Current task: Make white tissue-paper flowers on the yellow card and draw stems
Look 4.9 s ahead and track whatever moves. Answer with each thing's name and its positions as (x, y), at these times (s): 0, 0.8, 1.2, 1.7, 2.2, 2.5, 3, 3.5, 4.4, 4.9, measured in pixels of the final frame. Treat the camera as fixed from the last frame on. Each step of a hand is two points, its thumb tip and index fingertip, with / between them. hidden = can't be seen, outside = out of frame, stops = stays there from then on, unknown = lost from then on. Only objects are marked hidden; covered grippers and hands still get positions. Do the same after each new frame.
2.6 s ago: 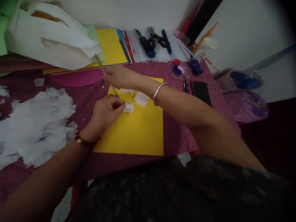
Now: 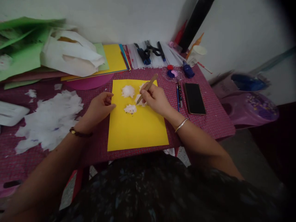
wooden-handled craft tool: (147, 89) (143, 93) (142, 94) (141, 96) (141, 96) (142, 94) (170, 111) (163, 100) (138, 104) (138, 101)
small white tissue square: hidden hidden hidden hidden hidden (80, 96) (114, 120) (115, 114) (115, 105) (122, 115)
right hand: (139, 91)/(138, 94) (134, 90)/(138, 94) (134, 95)/(139, 97) (133, 97)/(137, 99) (133, 96)/(137, 99) (136, 93)/(139, 95) (168, 109)/(168, 109) (156, 99)/(157, 100) (131, 104)/(133, 105) (132, 100)/(133, 102)

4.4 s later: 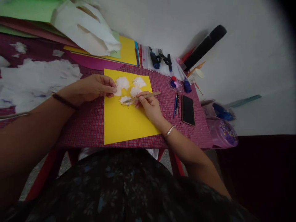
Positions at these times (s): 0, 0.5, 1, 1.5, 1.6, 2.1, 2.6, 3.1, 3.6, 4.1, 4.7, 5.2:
wooden-handled craft tool: (143, 97) (142, 95) (148, 95) (141, 101) (141, 101) (145, 98) (150, 96) (144, 101) (135, 106) (150, 98) (144, 101) (145, 100)
small white tissue square: (117, 92) (122, 104) (124, 102) (125, 101) (125, 100) (124, 99) hidden hidden hidden hidden hidden hidden
left hand: (117, 92)/(113, 90) (121, 103)/(118, 102) (125, 103)/(120, 99) (123, 102)/(120, 98) (122, 99)/(119, 96) (120, 95)/(117, 96) (80, 66)/(71, 70) (114, 124)/(118, 118) (117, 127)/(120, 121) (117, 127)/(121, 121) (71, 101)/(72, 100) (68, 84)/(66, 87)
right hand: (137, 94)/(137, 97) (137, 93)/(137, 95) (145, 92)/(141, 94) (134, 100)/(130, 102) (133, 101)/(129, 103) (138, 97)/(135, 99) (143, 92)/(144, 95) (138, 100)/(135, 101) (129, 107)/(126, 107) (147, 94)/(144, 97) (137, 97)/(138, 101) (138, 96)/(139, 100)

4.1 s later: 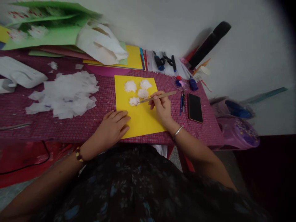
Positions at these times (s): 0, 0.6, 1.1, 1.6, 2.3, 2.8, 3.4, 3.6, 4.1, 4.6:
wooden-handled craft tool: (157, 97) (151, 100) (153, 99) (152, 99) (149, 99) (148, 98) (151, 102) (149, 103) (150, 103) (157, 100)
small white tissue square: hidden hidden hidden (119, 91) (138, 100) (138, 99) (125, 94) (127, 97) (126, 100) (134, 103)
left hand: (128, 125)/(131, 120) (91, 104)/(91, 103) (90, 90)/(88, 93) (122, 94)/(121, 89) (140, 102)/(139, 99) (137, 96)/(133, 96) (126, 94)/(122, 92) (126, 97)/(124, 97) (127, 99)/(125, 99) (132, 103)/(130, 102)
right hand: (154, 94)/(151, 98) (145, 97)/(146, 101) (146, 97)/(147, 100) (147, 96)/(148, 100) (140, 99)/(143, 102) (141, 99)/(144, 101) (148, 98)/(144, 105) (144, 102)/(139, 106) (144, 101)/(140, 107) (151, 97)/(147, 104)

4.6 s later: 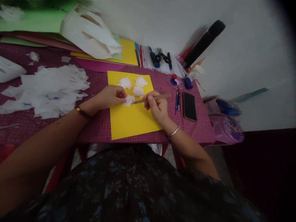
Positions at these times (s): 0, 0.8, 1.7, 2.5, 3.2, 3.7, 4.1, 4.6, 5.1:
wooden-handled craft tool: (152, 99) (137, 106) (149, 96) (147, 98) (147, 97) (149, 96) (144, 99) (145, 98) (146, 98)
small white tissue square: hidden hidden hidden (103, 83) (119, 92) (122, 107) (120, 106) (122, 106) (122, 108)
left hand: (126, 101)/(123, 100) (121, 98)/(122, 96) (82, 79)/(77, 78) (112, 80)/(110, 79) (119, 98)/(119, 93) (121, 108)/(118, 108) (117, 107)/(115, 106) (119, 104)/(117, 106) (120, 107)/(117, 108)
right hand: (146, 95)/(141, 102) (131, 109)/(128, 111) (147, 89)/(146, 97) (144, 89)/(143, 99) (144, 91)/(142, 97) (146, 89)/(143, 97) (140, 96)/(137, 100) (141, 94)/(138, 98) (143, 92)/(141, 98)

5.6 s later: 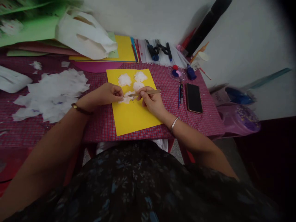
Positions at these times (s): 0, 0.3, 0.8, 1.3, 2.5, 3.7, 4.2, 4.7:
wooden-handled craft tool: (143, 94) (147, 93) (140, 102) (137, 104) (142, 97) (147, 93) (148, 94) (144, 95)
small white tissue square: (125, 100) (127, 98) (123, 97) (119, 96) (117, 93) (126, 97) (114, 84) (116, 93)
left hand: (123, 100)/(121, 100) (125, 98)/(122, 99) (121, 100)/(123, 99) (121, 99)/(119, 97) (117, 96)/(113, 96) (127, 97)/(119, 96) (120, 88)/(113, 83) (119, 95)/(117, 93)
right hand: (139, 89)/(137, 94) (142, 89)/(140, 95) (135, 101)/(131, 103) (133, 108)/(131, 110) (138, 95)/(136, 100) (142, 90)/(139, 93) (142, 89)/(142, 96) (138, 93)/(138, 97)

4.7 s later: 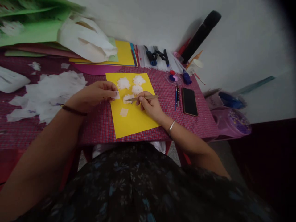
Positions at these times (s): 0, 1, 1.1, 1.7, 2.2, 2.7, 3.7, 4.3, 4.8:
wooden-handled craft tool: (142, 98) (143, 97) (143, 97) (143, 100) (136, 105) (136, 108) (146, 97) (148, 94) (148, 93)
small white tissue square: (116, 95) (123, 104) (126, 104) (129, 98) (128, 99) hidden hidden hidden hidden
small white tissue square: (124, 112) (124, 112) (124, 112) (124, 112) (124, 112) (125, 109) (124, 107) (110, 91) (122, 104)
left hand: (118, 97)/(117, 95) (124, 102)/(121, 102) (126, 102)/(123, 101) (125, 100)/(124, 99) (123, 97)/(123, 98) (123, 108)/(122, 106) (124, 108)/(120, 107) (111, 93)/(111, 79) (123, 107)/(122, 106)
right hand: (137, 95)/(136, 100) (137, 94)/(136, 98) (138, 93)/(137, 98) (136, 98)/(135, 103) (133, 109)/(129, 110) (133, 107)/(128, 108) (140, 89)/(140, 99) (142, 88)/(143, 95) (143, 86)/(143, 94)

